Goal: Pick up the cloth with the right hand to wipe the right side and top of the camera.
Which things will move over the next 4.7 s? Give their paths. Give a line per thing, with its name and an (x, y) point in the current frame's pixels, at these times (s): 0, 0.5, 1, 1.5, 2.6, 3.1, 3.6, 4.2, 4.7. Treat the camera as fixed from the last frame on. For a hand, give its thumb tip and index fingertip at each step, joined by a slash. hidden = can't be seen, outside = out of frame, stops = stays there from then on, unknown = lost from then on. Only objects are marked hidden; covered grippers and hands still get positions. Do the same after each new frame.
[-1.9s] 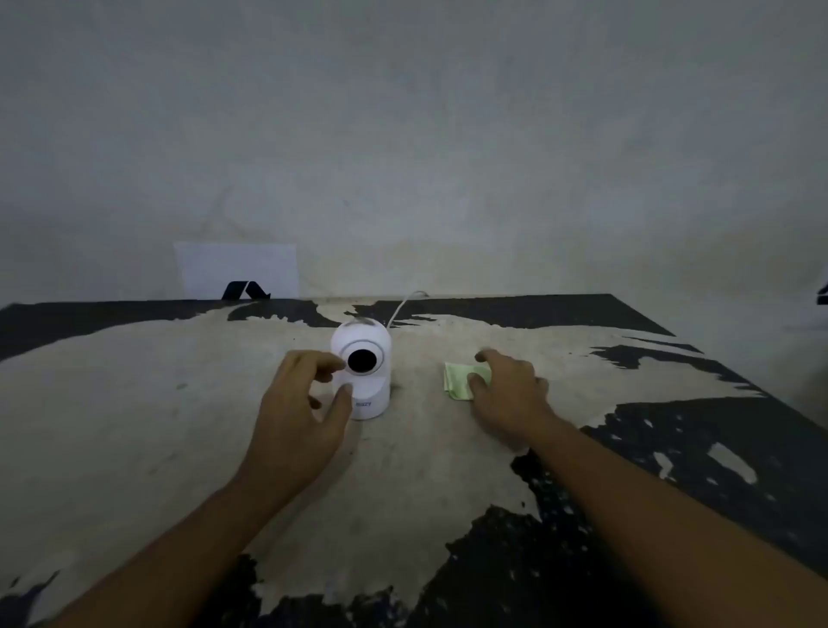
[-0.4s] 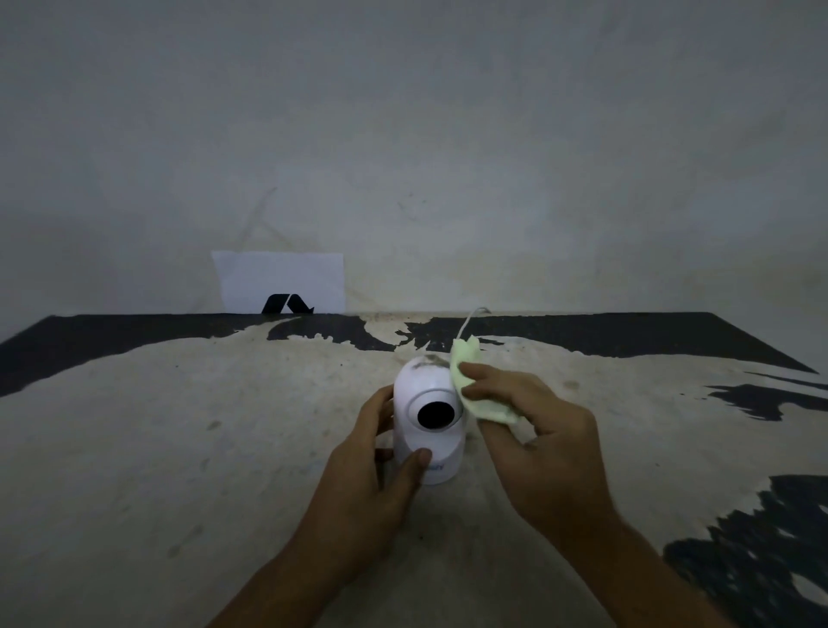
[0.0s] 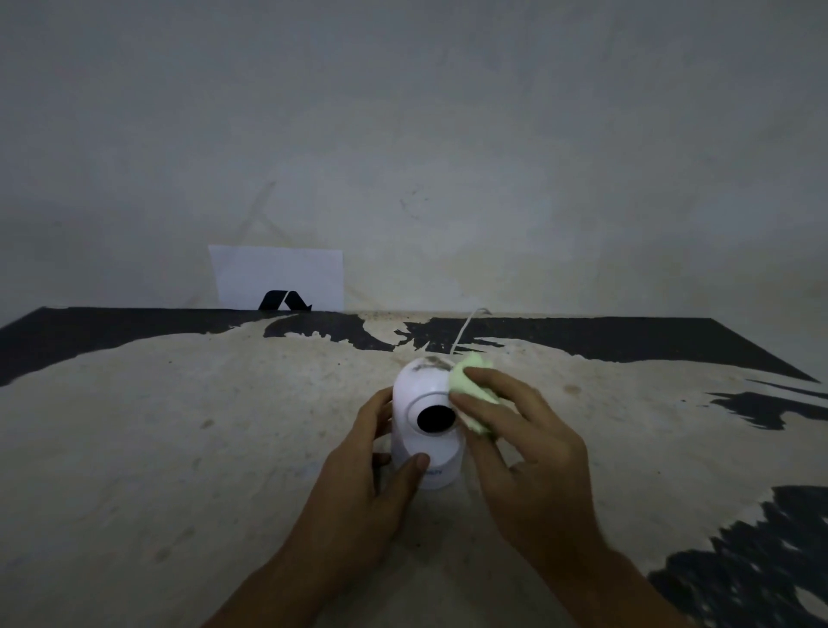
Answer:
light green cloth: (472, 388) (479, 386) (471, 371) (475, 389) (478, 473) (477, 457) (474, 469) (469, 389) (442, 389)
right hand: (465, 424)/(458, 388) (470, 407)/(483, 363) (483, 403)/(479, 371) (495, 401)/(484, 373) (463, 448)/(461, 428) (467, 435)/(470, 421) (467, 438)/(467, 423) (474, 411)/(464, 369) (457, 407)/(450, 394)

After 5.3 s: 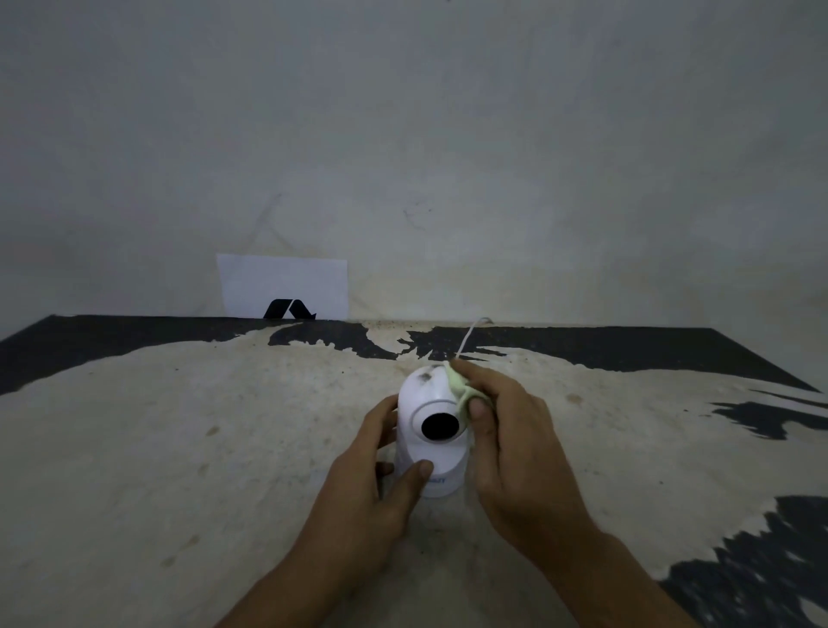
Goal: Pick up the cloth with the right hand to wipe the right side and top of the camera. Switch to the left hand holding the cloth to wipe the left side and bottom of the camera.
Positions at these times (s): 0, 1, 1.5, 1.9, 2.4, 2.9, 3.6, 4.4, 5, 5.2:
light green cloth: (463, 388) (444, 394) (467, 392) (479, 396) (495, 407) (422, 413) (386, 357) (437, 373) (404, 374) (452, 376)
left hand: (444, 460)/(413, 390) (446, 459)/(416, 391) (444, 460)/(415, 394) (445, 459)/(415, 392) (431, 451)/(388, 391) (418, 443)/(419, 411) (362, 364)/(366, 342) (433, 408)/(437, 358) (403, 381)/(426, 359) (442, 387)/(459, 357)
right hand: (468, 402)/(458, 374) (463, 424)/(453, 384) (485, 418)/(472, 393) (487, 417)/(472, 408) (491, 413)/(494, 396) (444, 444)/(436, 413) (458, 426)/(477, 374) (441, 431)/(463, 381) stops

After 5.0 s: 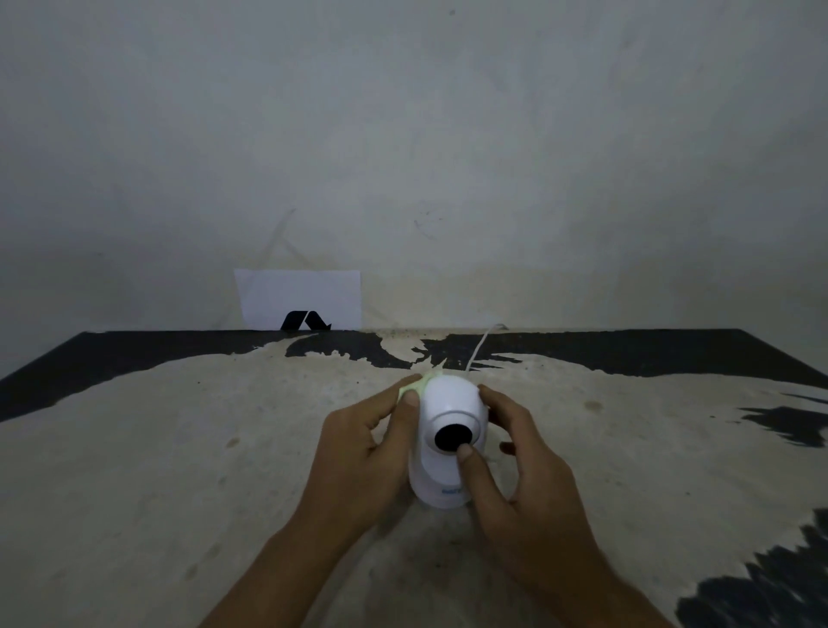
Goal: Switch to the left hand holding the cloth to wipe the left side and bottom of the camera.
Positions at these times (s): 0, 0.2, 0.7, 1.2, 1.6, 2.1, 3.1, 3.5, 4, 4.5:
light green cloth: (415, 386) (462, 388) (446, 381) (454, 387) (433, 384) (410, 423) (430, 398) (415, 418) (412, 415) (455, 386)
left hand: (414, 393)/(437, 370) (453, 399)/(469, 368) (440, 385)/(463, 363) (445, 387)/(467, 367) (428, 409)/(438, 366) (421, 456)/(412, 396) (434, 464)/(435, 398) (415, 474)/(429, 428) (423, 455)/(411, 410) (463, 409)/(476, 376)

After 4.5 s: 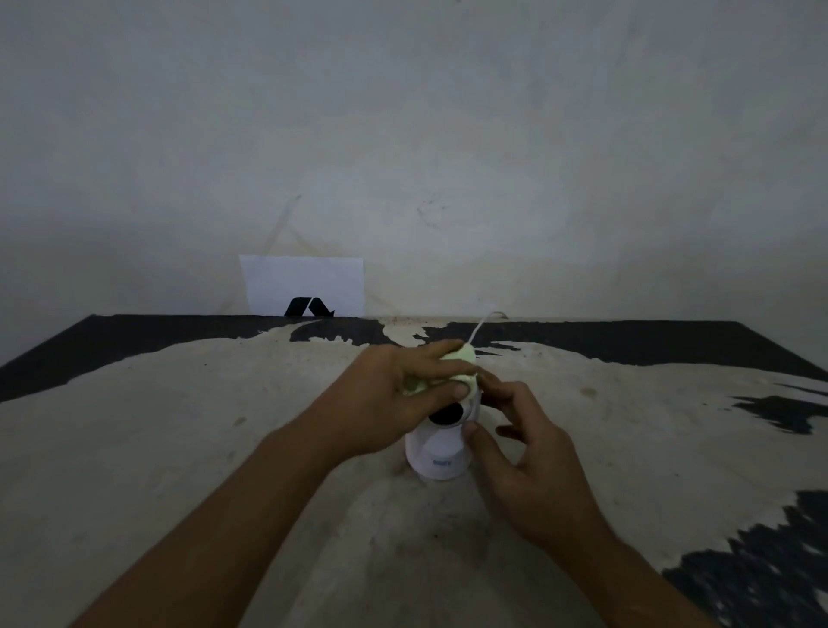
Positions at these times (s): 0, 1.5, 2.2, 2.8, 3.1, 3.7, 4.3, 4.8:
light green cloth: (455, 368) (440, 345) (413, 433) (420, 459) (411, 451) (413, 449) (404, 425) (450, 363)
left hand: (462, 389)/(475, 358) (437, 336)/(448, 339) (410, 421)/(404, 393) (434, 440)/(404, 430) (429, 435)/(401, 423) (443, 436)/(405, 430) (394, 385)/(407, 373) (448, 354)/(459, 352)
right hand: (465, 424)/(467, 378) (439, 439)/(463, 368) (420, 459)/(457, 377) (426, 461)/(462, 371) (424, 466)/(460, 373) (424, 461)/(462, 372) (423, 464)/(463, 371) (419, 467)/(459, 369)

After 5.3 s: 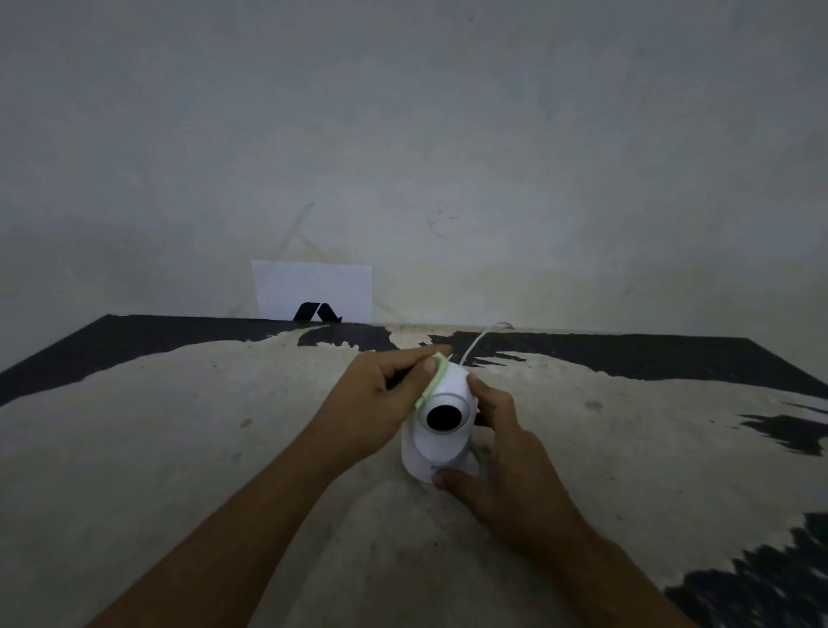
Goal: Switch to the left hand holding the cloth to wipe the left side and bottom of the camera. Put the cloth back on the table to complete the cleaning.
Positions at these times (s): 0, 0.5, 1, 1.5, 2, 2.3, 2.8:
light green cloth: (433, 377) (432, 387) (401, 451) (432, 466) (547, 424) (533, 436) (552, 448)
left hand: (435, 360)/(451, 344) (440, 453)/(459, 404) (368, 407)/(385, 397) (409, 436)/(410, 400) (384, 436)/(381, 410) (394, 442)/(391, 414) (415, 459)/(417, 429)
right hand: (425, 474)/(466, 378) (426, 474)/(456, 391) (454, 450)/(476, 384) (452, 459)/(452, 427) (551, 420)/(550, 389) (542, 440)/(540, 403) (567, 434)/(583, 433)

